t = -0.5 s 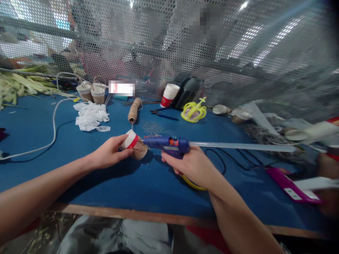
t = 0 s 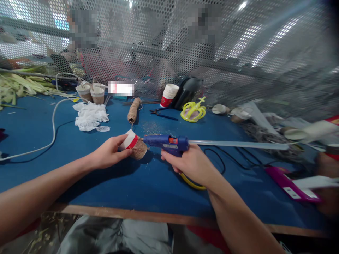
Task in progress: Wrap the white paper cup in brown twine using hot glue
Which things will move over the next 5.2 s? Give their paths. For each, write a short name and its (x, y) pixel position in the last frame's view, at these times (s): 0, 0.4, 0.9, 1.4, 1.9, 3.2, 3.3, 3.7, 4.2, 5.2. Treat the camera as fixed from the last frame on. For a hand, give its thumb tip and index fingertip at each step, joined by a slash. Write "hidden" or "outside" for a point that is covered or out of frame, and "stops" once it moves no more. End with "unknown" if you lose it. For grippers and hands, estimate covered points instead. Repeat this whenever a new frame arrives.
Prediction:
blue hot glue gun: (170, 143) (170, 143) (170, 143) (170, 144) (169, 146) (167, 149) (168, 147) (171, 143) (167, 149) (169, 141)

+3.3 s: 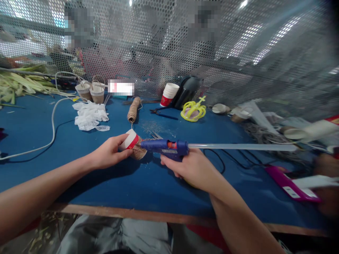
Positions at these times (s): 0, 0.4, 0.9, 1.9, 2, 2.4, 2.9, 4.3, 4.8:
red and white paper cup wrapped in twine: (135, 144) (135, 145) (134, 144) (135, 145) (135, 144) (135, 145) (134, 145) (137, 157) (137, 158)
blue hot glue gun: (168, 146) (170, 142) (167, 148) (168, 140) (168, 140) (182, 121) (173, 128) (175, 131) (175, 131)
brown twine strand: (131, 126) (131, 126) (131, 126) (131, 126) (131, 126) (131, 126) (131, 126) (152, 145) (151, 144)
left hand: (135, 151)/(138, 143) (135, 151)/(138, 144) (135, 150)/(138, 144) (135, 152)/(137, 144) (135, 152)/(137, 144) (135, 151)/(136, 144) (134, 150)/(136, 145) (136, 158)/(140, 155) (135, 160)/(137, 157)
right hand: (162, 156)/(167, 167) (163, 152)/(168, 162) (161, 158)/(164, 168) (161, 150)/(164, 156) (161, 149)/(165, 155) (176, 126)/(176, 131) (170, 130)/(170, 131) (155, 138)/(157, 145) (153, 141)/(157, 148)

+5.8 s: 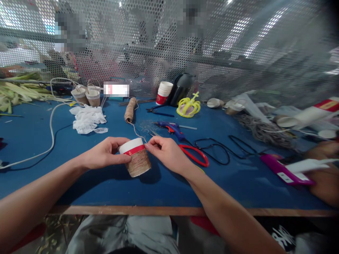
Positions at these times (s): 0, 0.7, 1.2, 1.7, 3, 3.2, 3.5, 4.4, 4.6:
red and white paper cup wrapped in twine: (136, 157) (134, 143) (134, 143) (133, 142) (133, 146) (133, 147) (131, 146) (129, 143) (129, 144)
blue hot glue gun: (172, 128) (172, 128) (172, 128) (172, 128) (171, 127) (171, 119) (160, 123) (161, 143) (161, 143)
brown twine strand: (145, 143) (133, 128) stops
left hand: (133, 159)/(136, 154) (132, 140)/(135, 141) (133, 150)/(136, 144) (135, 153)/(136, 143) (133, 154)/(135, 150) (133, 154)/(135, 150) (134, 152)/(135, 149) (133, 149)/(133, 148) (133, 149)/(133, 147)
right hand: (145, 144)/(148, 152) (138, 151)/(137, 139) (137, 153)/(138, 137) (137, 155)/(137, 134) (174, 134)/(175, 132) (172, 130)/(173, 126) (161, 138)/(162, 130) (157, 152)/(162, 159) (157, 152)/(162, 161)

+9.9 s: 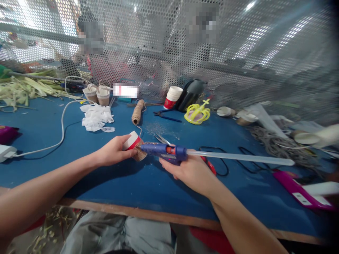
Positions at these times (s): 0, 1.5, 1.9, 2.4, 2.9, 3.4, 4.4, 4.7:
blue hot glue gun: (167, 150) (172, 143) (172, 144) (167, 150) (171, 143) (174, 127) (178, 131) (178, 131)
brown twine strand: (140, 130) (140, 130) (140, 130) (140, 130) (140, 130) (140, 130) (140, 130) (150, 137)
right hand: (162, 158)/(164, 164) (164, 152)/(169, 164) (164, 153)/(170, 165) (160, 159)/(168, 170) (164, 152)/(171, 165) (171, 134)/(173, 135) (152, 131)/(143, 138) (151, 139)/(152, 148)

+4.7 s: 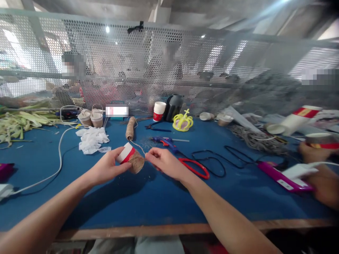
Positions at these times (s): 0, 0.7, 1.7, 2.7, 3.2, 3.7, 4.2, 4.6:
red and white paper cup wrapped in twine: (131, 158) (136, 170) (138, 172) (138, 166) (135, 161) (136, 160) (135, 162) (135, 162)
brown twine strand: (143, 152) (148, 153) (147, 154) (129, 146) stops
left hand: (133, 163)/(133, 158) (138, 176)/(139, 171) (138, 178)/(139, 172) (137, 174)/(139, 167) (136, 170)/(138, 161) (135, 169)/(138, 161) (135, 165)/(135, 162) (135, 166)/(136, 162)
right hand: (144, 154)/(147, 162) (148, 155)/(150, 161) (144, 159)/(149, 166) (146, 153)/(147, 151) (140, 165)/(139, 157) (139, 168)/(140, 154) (137, 174)/(136, 157) (135, 175)/(136, 156)

